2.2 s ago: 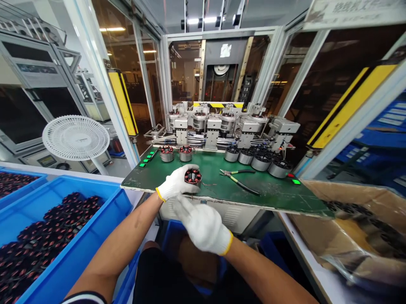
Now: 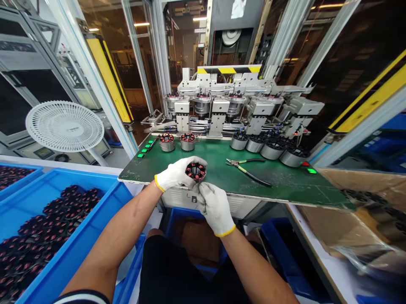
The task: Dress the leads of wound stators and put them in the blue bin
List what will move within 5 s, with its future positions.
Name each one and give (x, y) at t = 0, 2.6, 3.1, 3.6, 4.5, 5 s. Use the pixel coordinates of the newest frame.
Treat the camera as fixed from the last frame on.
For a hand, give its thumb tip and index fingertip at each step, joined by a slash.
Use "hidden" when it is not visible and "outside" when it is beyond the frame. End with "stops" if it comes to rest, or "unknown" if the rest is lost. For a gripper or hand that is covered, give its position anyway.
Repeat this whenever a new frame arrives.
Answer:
copper-wound stator: (195, 173) (190, 245) (189, 250) (189, 254) (187, 260) (189, 267)
green-and-black handled wire cutters: (245, 168) (245, 168) (245, 168) (245, 168) (228, 259) (224, 269)
right hand: (200, 183)/(200, 192) (191, 251)/(187, 219) (190, 262)/(196, 256) (241, 172)/(244, 152) (248, 262)/(221, 236) (237, 271)/(216, 255)

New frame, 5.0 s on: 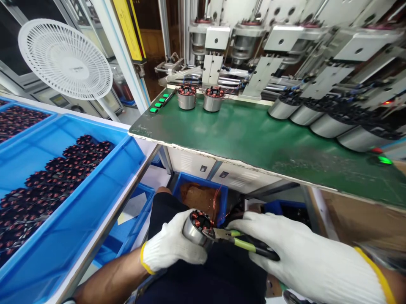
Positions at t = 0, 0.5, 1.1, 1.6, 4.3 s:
copper-wound stator: (200, 230) (196, 234) (198, 242) (201, 242) (123, 153)
green-and-black handled wire cutters: (239, 241) (246, 227) (234, 231) (230, 227) (247, 122)
left hand: (200, 258)/(203, 222) (195, 258)/(196, 209) (198, 262)/(198, 213) (199, 261)/(203, 214) (118, 150)/(116, 143)
right hand: (255, 247)/(232, 227) (272, 245)/(247, 212) (257, 243)/(232, 216) (261, 242)/(230, 206) (258, 132)/(261, 122)

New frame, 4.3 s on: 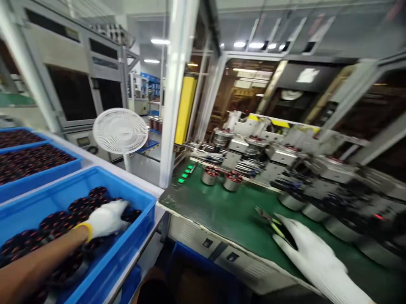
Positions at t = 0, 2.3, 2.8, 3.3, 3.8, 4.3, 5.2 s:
copper-wound stator: (232, 181) hidden (246, 210) (247, 219) (245, 219) stops
green-and-black handled wire cutters: (273, 225) hidden hidden (297, 235) (316, 241) (336, 247) (336, 247)

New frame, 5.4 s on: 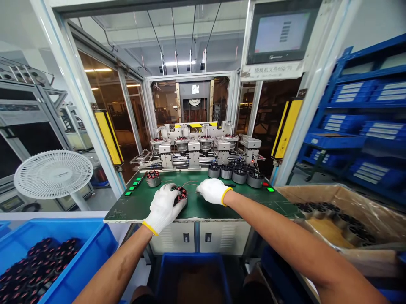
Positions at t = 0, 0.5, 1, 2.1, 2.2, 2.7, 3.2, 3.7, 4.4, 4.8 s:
left hand: (184, 200)/(180, 198) (189, 188)/(190, 190) (188, 190)/(191, 190) (184, 201)/(181, 189) (179, 210)/(179, 196) (177, 190)/(185, 186) (177, 191)/(174, 188) (174, 192)/(169, 188) (157, 198)/(163, 193) (180, 211)/(187, 190)
right hand: (205, 193)/(202, 194) (199, 182)/(199, 183) (196, 186)/(197, 185) (204, 174)/(205, 178) (204, 170)/(205, 175) (184, 191)/(187, 188) (208, 173)/(209, 170) (202, 195)/(202, 195) (172, 213)/(163, 204) (174, 235)/(169, 231)

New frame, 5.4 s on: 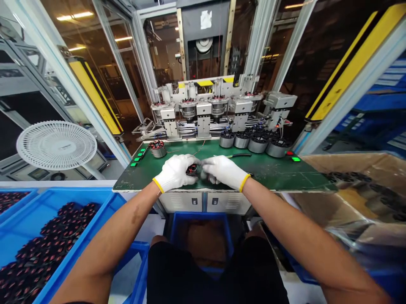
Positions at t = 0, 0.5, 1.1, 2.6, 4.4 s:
left hand: (196, 179)/(199, 164) (199, 173)/(197, 161) (199, 172)/(197, 165) (195, 155)/(201, 154) (193, 178)/(196, 173)
right hand: (203, 166)/(202, 172) (183, 198)/(180, 203) (211, 171)/(208, 168) (210, 182)/(210, 183) (199, 164)/(184, 160)

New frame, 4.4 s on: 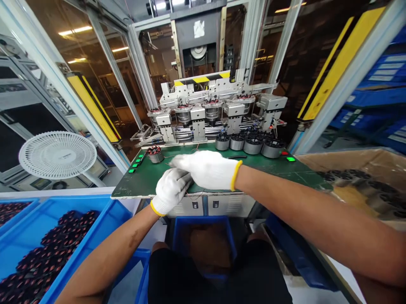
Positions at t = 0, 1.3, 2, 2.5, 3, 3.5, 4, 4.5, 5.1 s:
left hand: (190, 182)/(192, 176) (193, 181)/(193, 173) (193, 182)/(189, 164) (195, 184)/(190, 164) (194, 184)/(189, 165) (193, 184)/(189, 164) (193, 185)/(190, 165) (187, 189)/(193, 166) (184, 190)/(193, 166)
right hand: (193, 169)/(179, 165) (201, 188)/(205, 194) (195, 176)/(197, 165) (200, 172)/(199, 179) (199, 173)/(196, 187) (196, 172)/(195, 186) (194, 170)/(196, 189) (188, 194)/(186, 202) (198, 229)/(197, 238)

